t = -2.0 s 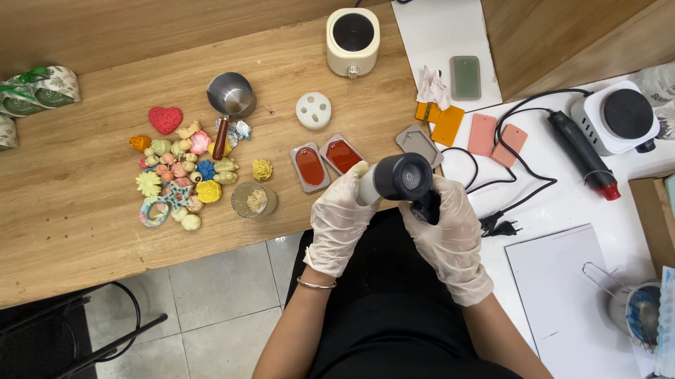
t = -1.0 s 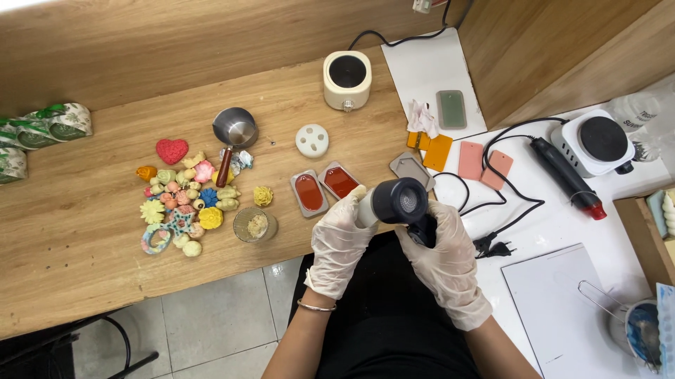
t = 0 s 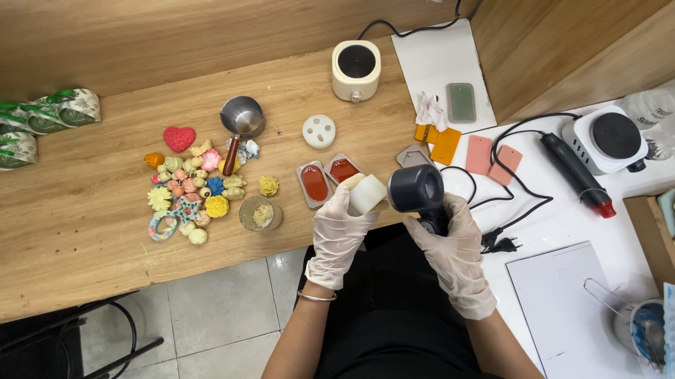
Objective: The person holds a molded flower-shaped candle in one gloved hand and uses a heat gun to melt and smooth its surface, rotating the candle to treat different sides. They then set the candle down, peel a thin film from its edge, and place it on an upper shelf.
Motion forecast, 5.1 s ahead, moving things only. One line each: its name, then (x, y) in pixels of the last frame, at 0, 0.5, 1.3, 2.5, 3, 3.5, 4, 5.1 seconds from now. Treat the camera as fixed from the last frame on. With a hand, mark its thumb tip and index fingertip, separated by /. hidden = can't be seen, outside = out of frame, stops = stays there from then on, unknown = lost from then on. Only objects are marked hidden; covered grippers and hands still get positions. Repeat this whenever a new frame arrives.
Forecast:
dark handheld blower (heat gun): (419, 193) (424, 190) (423, 194) (399, 218) (408, 224) (408, 223) (406, 222) (424, 215)
left hand: (383, 203)/(360, 176) (389, 206)/(364, 183) (353, 190)/(364, 184) (343, 184)/(363, 187) (333, 178)/(360, 173) (344, 186)/(352, 179) (351, 188)/(353, 182) (352, 188)/(360, 183)
right hand: (406, 220)/(430, 198) (407, 220)/(429, 200) (405, 223)/(425, 205) (390, 234)/(413, 208) (392, 239)/(423, 194) (386, 242)/(413, 189) (384, 240)/(397, 215) (401, 232)/(406, 212)

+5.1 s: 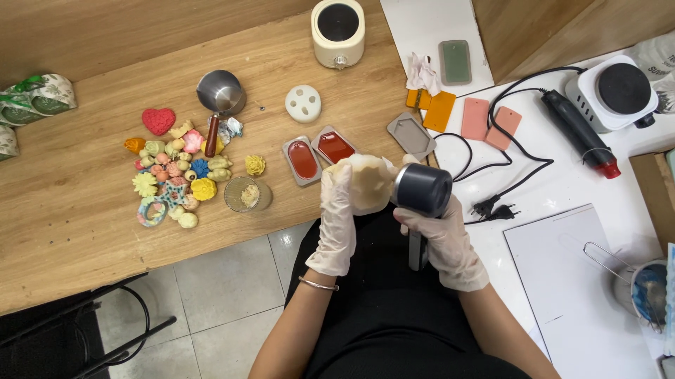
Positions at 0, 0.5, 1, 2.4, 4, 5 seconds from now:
dark handheld blower (heat gun): (422, 194) (421, 177) (405, 187) (400, 190) (394, 192) (400, 189)
white flower-shaped candle mold: (368, 184) (332, 193) (337, 197) stops
left hand: (342, 170)/(353, 163) (309, 162)/(363, 166) (311, 156)/(361, 174) (312, 157)/(359, 176) (369, 187)/(366, 169) (342, 173)/(365, 171)
right hand: (397, 213)/(402, 192) (421, 185)/(397, 189) (394, 202)/(389, 172) (391, 202)/(388, 173) (381, 207)/(388, 164) (389, 200)/(392, 165)

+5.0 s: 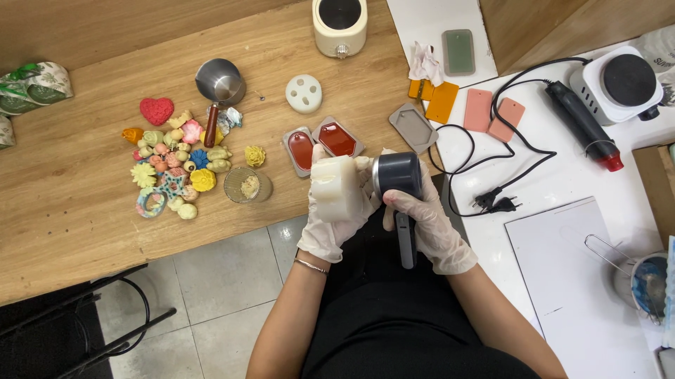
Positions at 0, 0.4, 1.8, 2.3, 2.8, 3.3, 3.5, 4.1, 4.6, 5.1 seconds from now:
dark handheld blower (heat gun): (399, 182) (395, 185) (392, 185) (401, 178) (413, 173) (405, 176) (403, 177) stops
left hand: (339, 166)/(363, 164) (326, 159)/(354, 161) (311, 151)/(362, 159) (315, 152)/(360, 162) (317, 154)/(356, 164) (319, 151)/(367, 168) stops
right hand: (387, 193)/(390, 158) (383, 202)/(385, 165) (383, 197)/(384, 164) (393, 191)/(387, 170) (404, 180)/(396, 155) (399, 187)/(393, 171) (396, 189)/(391, 161) stops

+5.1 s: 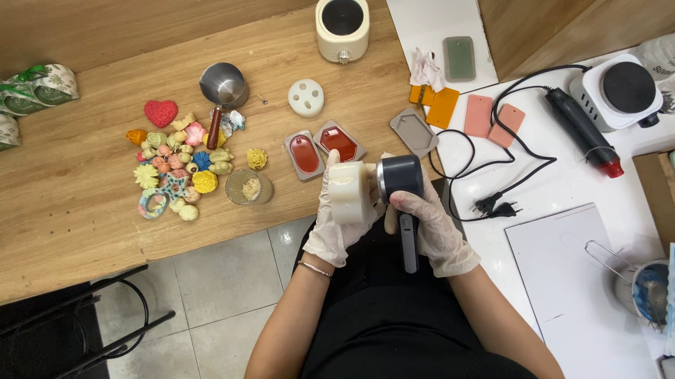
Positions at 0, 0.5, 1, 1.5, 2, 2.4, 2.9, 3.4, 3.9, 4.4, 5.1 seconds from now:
dark handheld blower (heat gun): (401, 184) (398, 190) (394, 191) (390, 189) (390, 196) (392, 191) (389, 194) (407, 179) (411, 181) (394, 188) (387, 200)
left hand: (328, 154)/(370, 171) (322, 157)/(363, 169) (321, 158)/(361, 168) (322, 158)/(362, 169) (344, 171)/(365, 170) (357, 178)/(368, 172) (331, 165)/(366, 170) (340, 157)/(379, 177) (343, 157)/(383, 181) (332, 159)/(367, 172) (327, 165)/(362, 172)
right hand: (395, 193)/(389, 165) (390, 204)/(387, 161) (384, 210)/(386, 161) (382, 208)/(385, 163) (381, 212)/(385, 167) (381, 212)/(385, 167) (379, 214)/(385, 171) (401, 184)/(388, 174) (405, 187)/(390, 174) (381, 207)/(386, 163) (376, 221)/(377, 173)

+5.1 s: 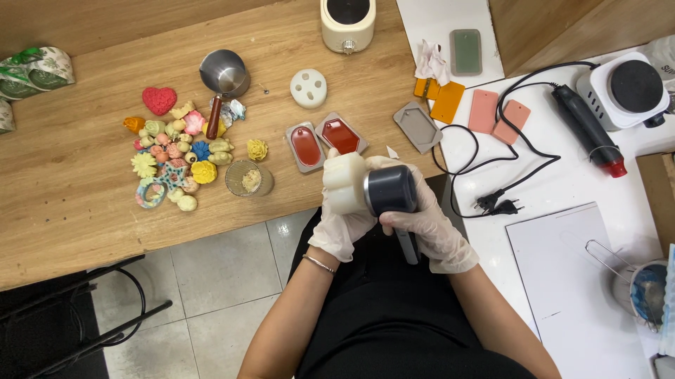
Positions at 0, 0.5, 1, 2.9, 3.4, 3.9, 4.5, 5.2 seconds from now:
dark handheld blower (heat gun): (391, 195) (397, 187) (405, 180) (392, 197) (412, 181) (398, 196) (410, 181) (409, 189)
white flower-shaped candle mold: (345, 183) (357, 189) (360, 191) (339, 186) (361, 191) (352, 187) (367, 194) (366, 194)
left hand: (330, 158)/(365, 165) (338, 151)/(372, 162) (343, 152)/(376, 167) (397, 198)/(387, 174) (343, 154)/(380, 169) (337, 157)/(376, 166) (350, 156)/(385, 175) (350, 156)/(391, 171)
right hand: (380, 217)/(382, 167) (382, 207)/(390, 157) (389, 195)/(397, 150) (381, 229)/(385, 171) (391, 198)/(404, 150) (385, 222)/(390, 163) (390, 198)/(405, 151) (392, 212)/(401, 159)

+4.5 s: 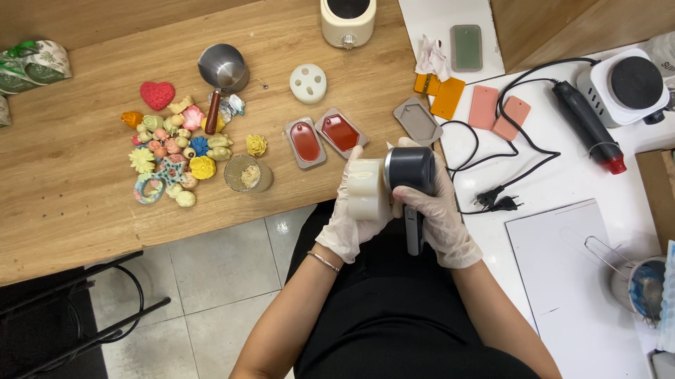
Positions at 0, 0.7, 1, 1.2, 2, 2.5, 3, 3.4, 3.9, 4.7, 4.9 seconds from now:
dark handheld blower (heat gun): (410, 176) (409, 183) (423, 177) (431, 182) (429, 190) (413, 196) (435, 186) (432, 187) (427, 189) (431, 184) (430, 183)
white flower-shaped candle mold: (367, 189) (366, 189) (382, 195) (385, 197) (389, 200) (373, 191) (378, 193) (377, 192) (374, 192) (378, 181) (383, 182)
left hand: (349, 151)/(385, 170) (350, 151)/(390, 166) (365, 153)/(397, 181) (369, 157)/(403, 178) (379, 167)/(411, 184) (362, 164)/(402, 178) (367, 157)/(399, 174) (367, 157)/(401, 174) (365, 155)/(401, 171) (351, 152)/(373, 155) (360, 153)/(376, 158)
right hand: (390, 193)/(405, 146) (392, 207)/(401, 153) (408, 193)/(415, 146) (418, 197)/(422, 152) (409, 214)/(423, 163) (397, 220)/(407, 163) (419, 201)/(430, 157) (416, 201)/(428, 156) (409, 205)/(423, 156) (413, 197)/(428, 153) (412, 197)/(425, 154)

